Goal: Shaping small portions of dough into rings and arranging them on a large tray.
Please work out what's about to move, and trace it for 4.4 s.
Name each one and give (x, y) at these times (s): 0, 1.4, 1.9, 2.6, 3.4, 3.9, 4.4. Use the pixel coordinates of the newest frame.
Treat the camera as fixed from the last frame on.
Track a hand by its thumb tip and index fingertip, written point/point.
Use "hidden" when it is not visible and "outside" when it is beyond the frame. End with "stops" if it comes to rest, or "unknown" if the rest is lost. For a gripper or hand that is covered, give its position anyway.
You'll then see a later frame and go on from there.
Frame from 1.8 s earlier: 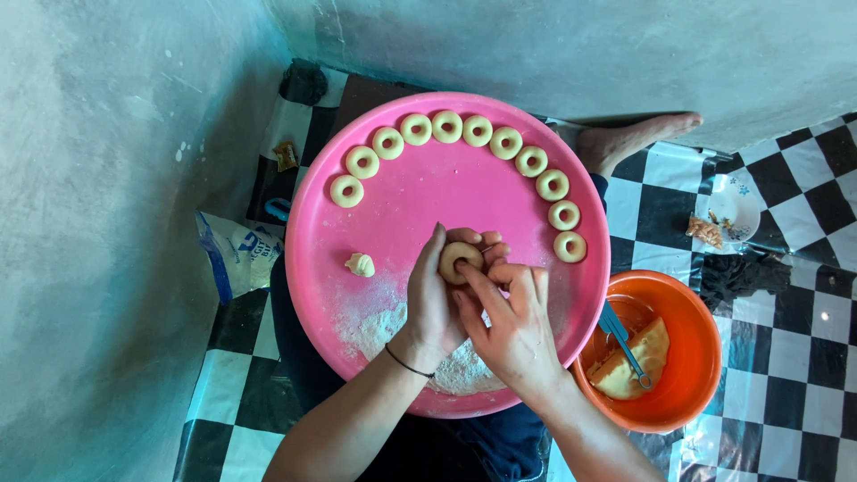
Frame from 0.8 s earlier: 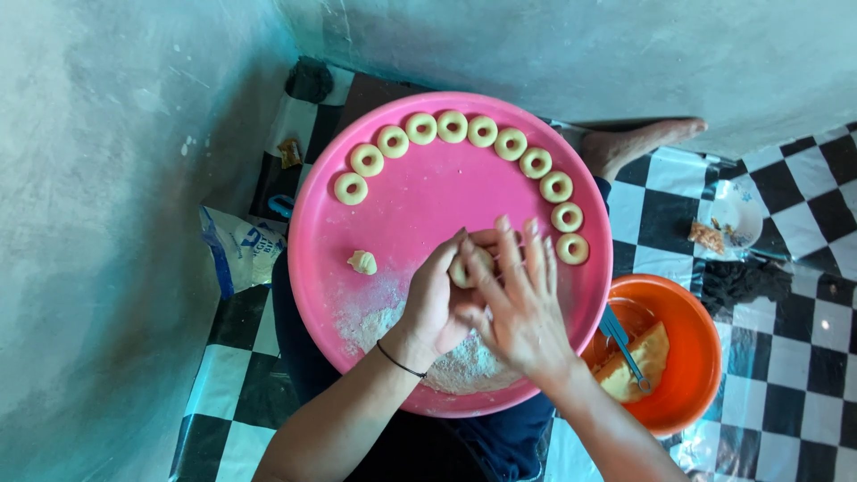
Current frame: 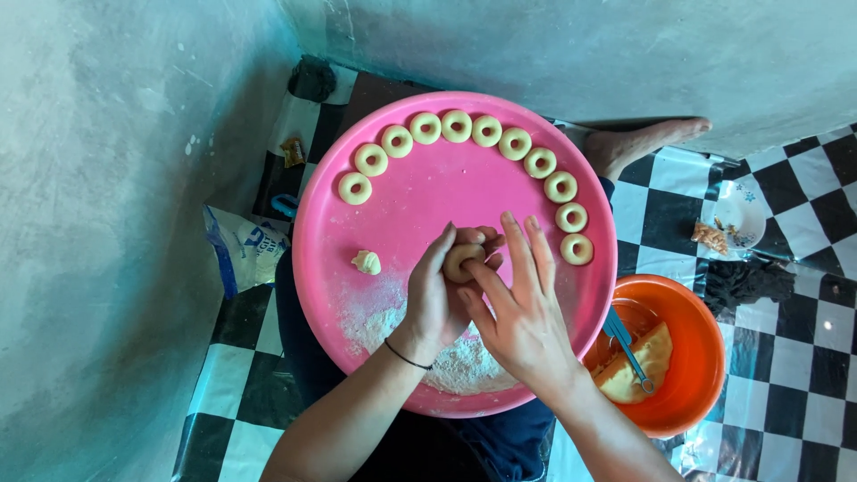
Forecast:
left hand: (449, 224)/(476, 234) (443, 216)/(479, 253) (457, 237)/(477, 208) (456, 234)/(477, 210) (445, 238)/(461, 196) (459, 244)/(479, 200) (467, 250)/(496, 220)
right hand: (462, 285)/(468, 262) (454, 285)/(459, 260) (475, 284)/(479, 249) (461, 298)/(460, 270) (480, 312)/(484, 256) (487, 307)/(487, 255) (473, 309)/(476, 279)

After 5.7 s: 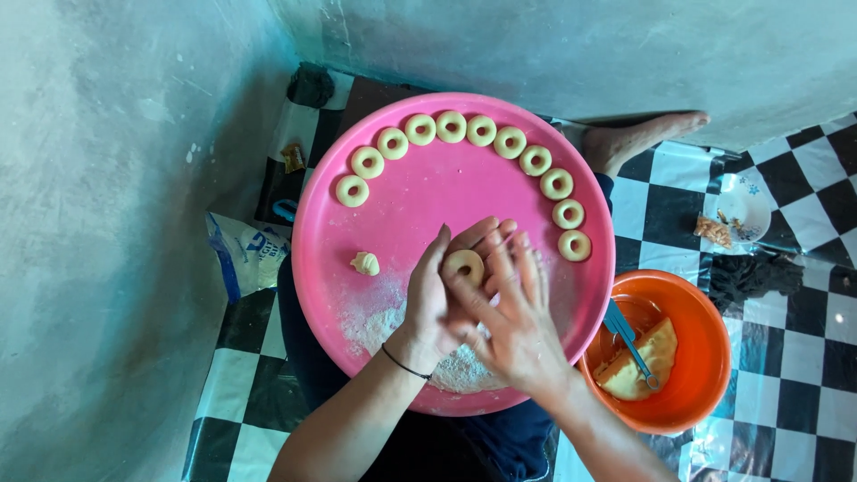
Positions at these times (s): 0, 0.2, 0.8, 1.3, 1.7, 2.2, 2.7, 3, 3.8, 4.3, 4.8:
left hand: (446, 226)/(491, 220) (442, 222)/(493, 218) (451, 227)/(503, 230) (444, 229)/(490, 222) (452, 230)/(484, 213) (441, 226)/(485, 210) (462, 231)/(502, 213) (454, 221)/(497, 214) (457, 239)/(491, 209) (454, 246)/(487, 214) (468, 248)/(491, 250)
right hand: (449, 325)/(444, 275) (447, 331)/(440, 279) (467, 294)/(462, 252) (445, 307)/(446, 261) (476, 298)/(482, 249) (479, 303)/(489, 264) (496, 298)/(489, 256) (500, 295)/(480, 262) (476, 309)/(490, 257) (477, 313)/(495, 260) (465, 317)/(466, 281)

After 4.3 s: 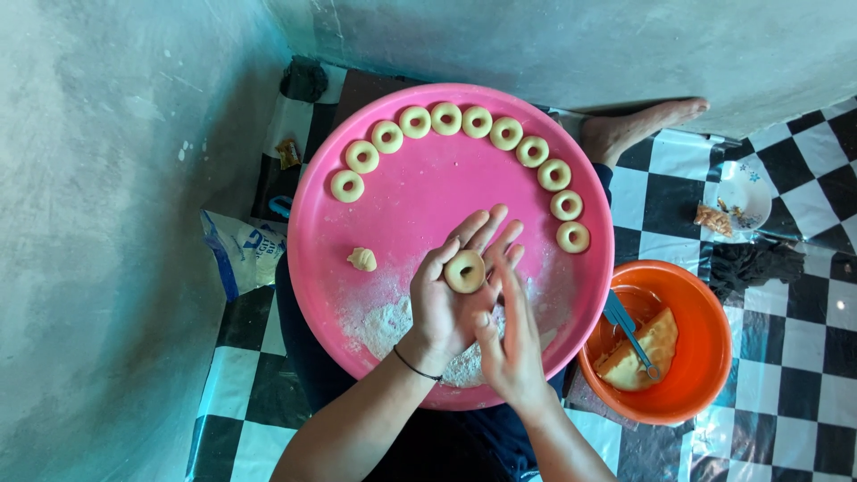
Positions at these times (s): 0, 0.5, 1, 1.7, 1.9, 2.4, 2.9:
left hand: (453, 244)/(487, 211) (468, 245)/(491, 247) (465, 236)/(493, 242) (440, 227)/(467, 198) (447, 233)/(466, 206) (451, 229)/(466, 239) (480, 241)/(502, 262)
right hand: (477, 312)/(495, 258) (465, 316)/(466, 279) (485, 306)/(478, 283) (480, 331)/(484, 279) (465, 319)/(473, 274) (478, 329)/(471, 280) (469, 306)/(479, 275)

